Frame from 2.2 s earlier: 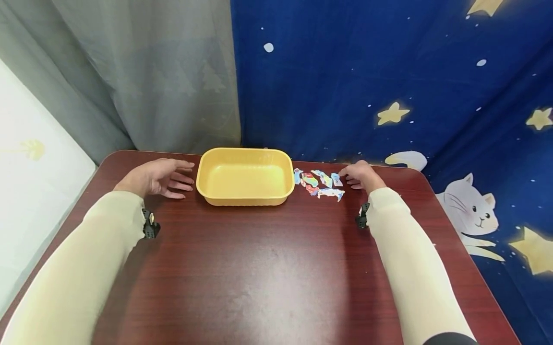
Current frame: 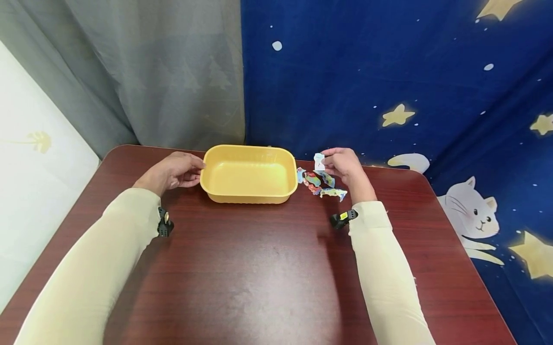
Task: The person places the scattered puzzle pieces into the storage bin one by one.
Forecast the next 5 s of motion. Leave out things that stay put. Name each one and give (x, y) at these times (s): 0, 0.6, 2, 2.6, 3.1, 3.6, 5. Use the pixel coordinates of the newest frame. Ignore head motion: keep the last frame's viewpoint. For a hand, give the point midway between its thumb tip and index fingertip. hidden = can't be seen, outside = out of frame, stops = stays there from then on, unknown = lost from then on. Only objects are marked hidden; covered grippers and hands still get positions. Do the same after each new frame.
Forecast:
small blue and white puzzle piece: (320, 162) (293, 158) (252, 166) (236, 170) (227, 170) stops
right hand: (317, 157) (290, 154) (249, 162) (233, 165) (225, 165) stops

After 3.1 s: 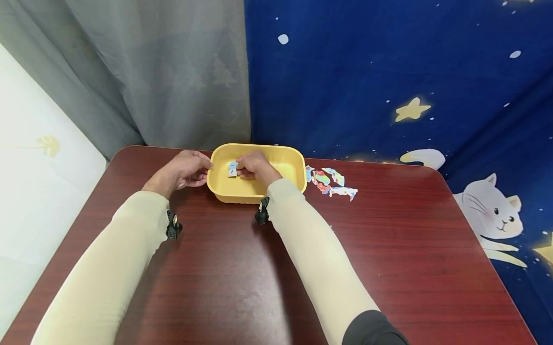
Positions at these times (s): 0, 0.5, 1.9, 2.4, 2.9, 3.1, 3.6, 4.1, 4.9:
right hand: (230, 165) (232, 166) (233, 164) (240, 157) (257, 154) (264, 152) (284, 153) (298, 155) (318, 164)

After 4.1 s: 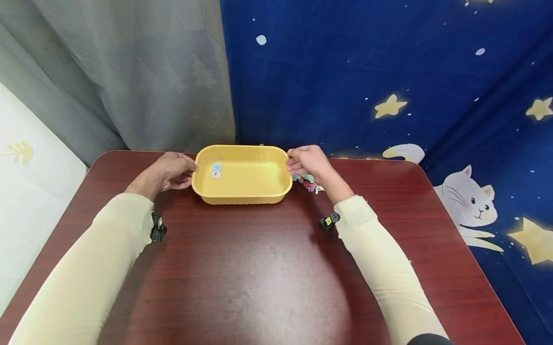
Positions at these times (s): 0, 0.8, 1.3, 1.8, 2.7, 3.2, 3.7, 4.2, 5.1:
green and red puzzle piece: (307, 177) (307, 177) (307, 177) (307, 176) (304, 174) (308, 174) (306, 171) (296, 166) (281, 165)
right hand: (282, 154) (303, 162) (305, 167) (303, 171) (301, 172) (302, 171) (298, 167) (291, 159) (275, 161)

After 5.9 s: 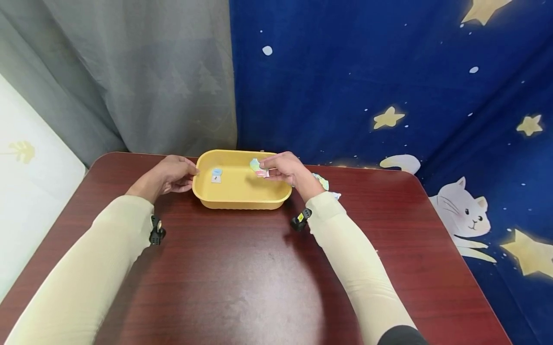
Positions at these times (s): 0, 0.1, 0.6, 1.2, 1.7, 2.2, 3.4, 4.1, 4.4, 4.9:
green and red puzzle piece: (258, 169) (255, 169) (245, 174) (231, 176) stops
right hand: (254, 164) (251, 166) (240, 171) (229, 174) (228, 173) (230, 172) (248, 165) (262, 163) (271, 160) (284, 156)

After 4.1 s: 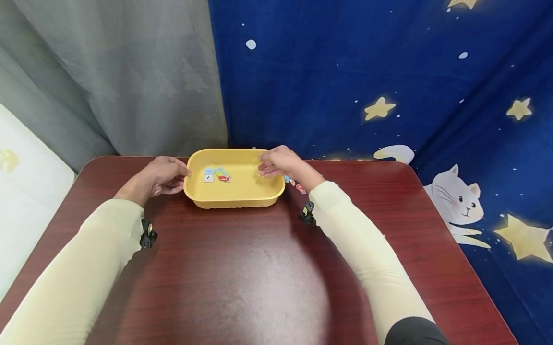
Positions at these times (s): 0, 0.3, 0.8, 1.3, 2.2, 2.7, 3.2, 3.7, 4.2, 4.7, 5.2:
long blue and yellow puzzle piece: hidden hidden hidden (315, 176) (315, 176) (315, 176) (313, 174) (312, 172) (315, 174) (316, 172) (309, 161)
right hand: (254, 160) (263, 157) (276, 152) (290, 155) (306, 165) (308, 170) (311, 177) (311, 178) (316, 174) (315, 170) (307, 159)

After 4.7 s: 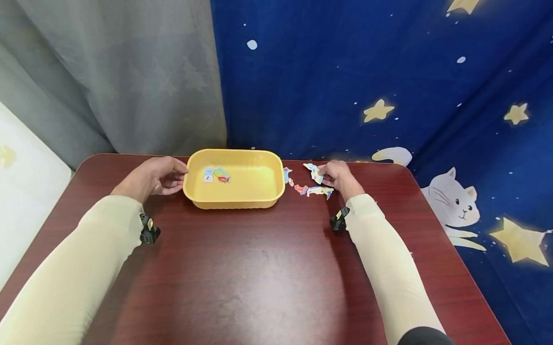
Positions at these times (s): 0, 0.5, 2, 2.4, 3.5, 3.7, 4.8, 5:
long blue and yellow puzzle piece: (314, 172) (307, 161) (263, 160) (253, 164) (237, 175) stops
right hand: (314, 171) (306, 159) (262, 159) (251, 163) (236, 173) (236, 173) (242, 164) (246, 160)

